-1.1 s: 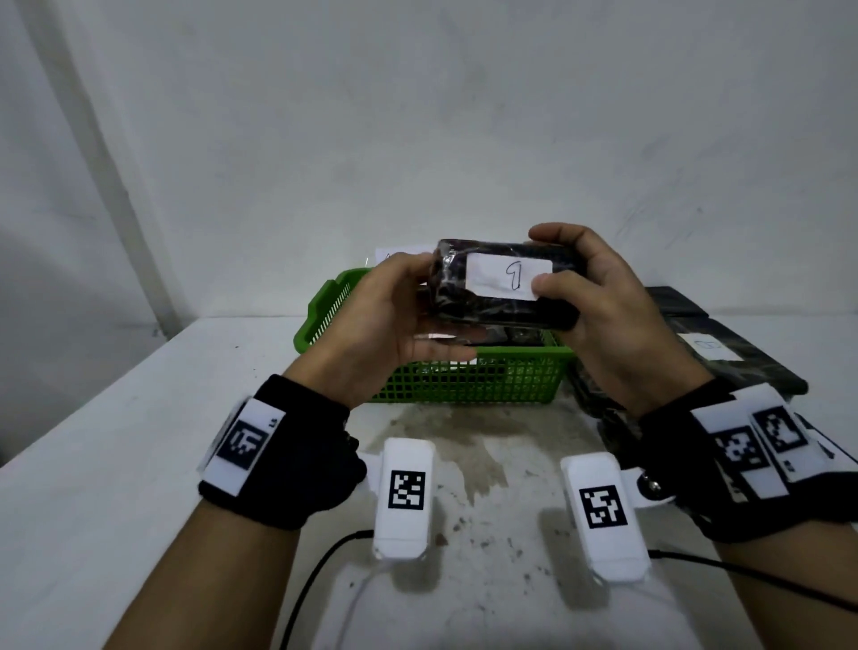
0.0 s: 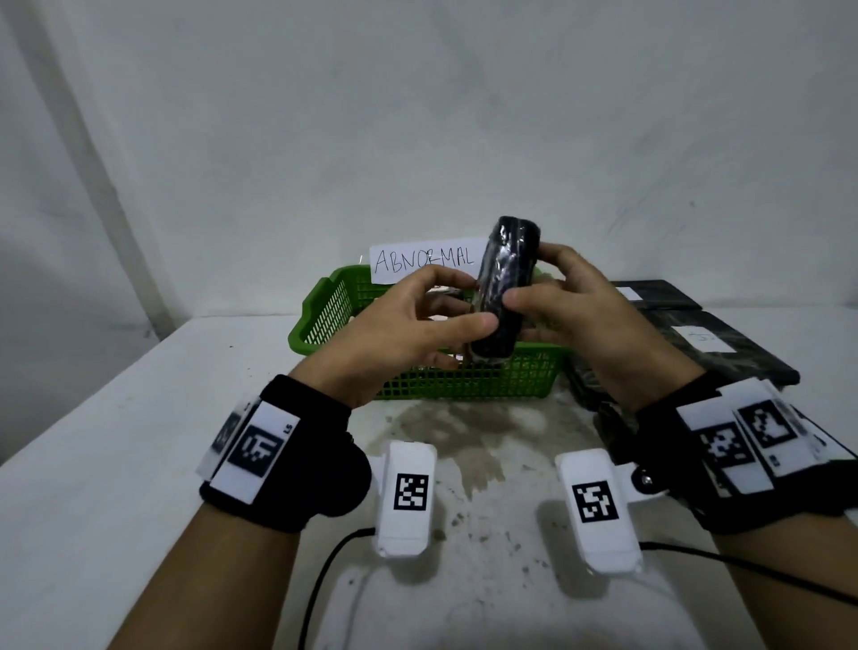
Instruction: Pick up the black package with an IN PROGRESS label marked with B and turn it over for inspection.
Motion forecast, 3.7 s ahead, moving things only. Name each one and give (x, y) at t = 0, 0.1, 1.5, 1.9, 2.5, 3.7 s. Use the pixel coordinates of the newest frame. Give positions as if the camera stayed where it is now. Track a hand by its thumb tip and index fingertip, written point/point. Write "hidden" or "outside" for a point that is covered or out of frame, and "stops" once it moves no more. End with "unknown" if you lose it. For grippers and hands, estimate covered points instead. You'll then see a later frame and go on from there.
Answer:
black wrapped package labeled B: (504, 288) (512, 293) (505, 290) (497, 288) (490, 296) (695, 404)
left hand: (493, 319)/(483, 289) (501, 332)/(485, 290) (490, 291)/(492, 290) (487, 339)/(491, 279) (487, 339)/(484, 269) (678, 356)/(670, 366)
right hand: (495, 298)/(508, 247) (502, 305)/(512, 251) (487, 337)/(513, 216) (493, 308)/(519, 230) (505, 284)/(479, 275) (725, 466)/(691, 367)

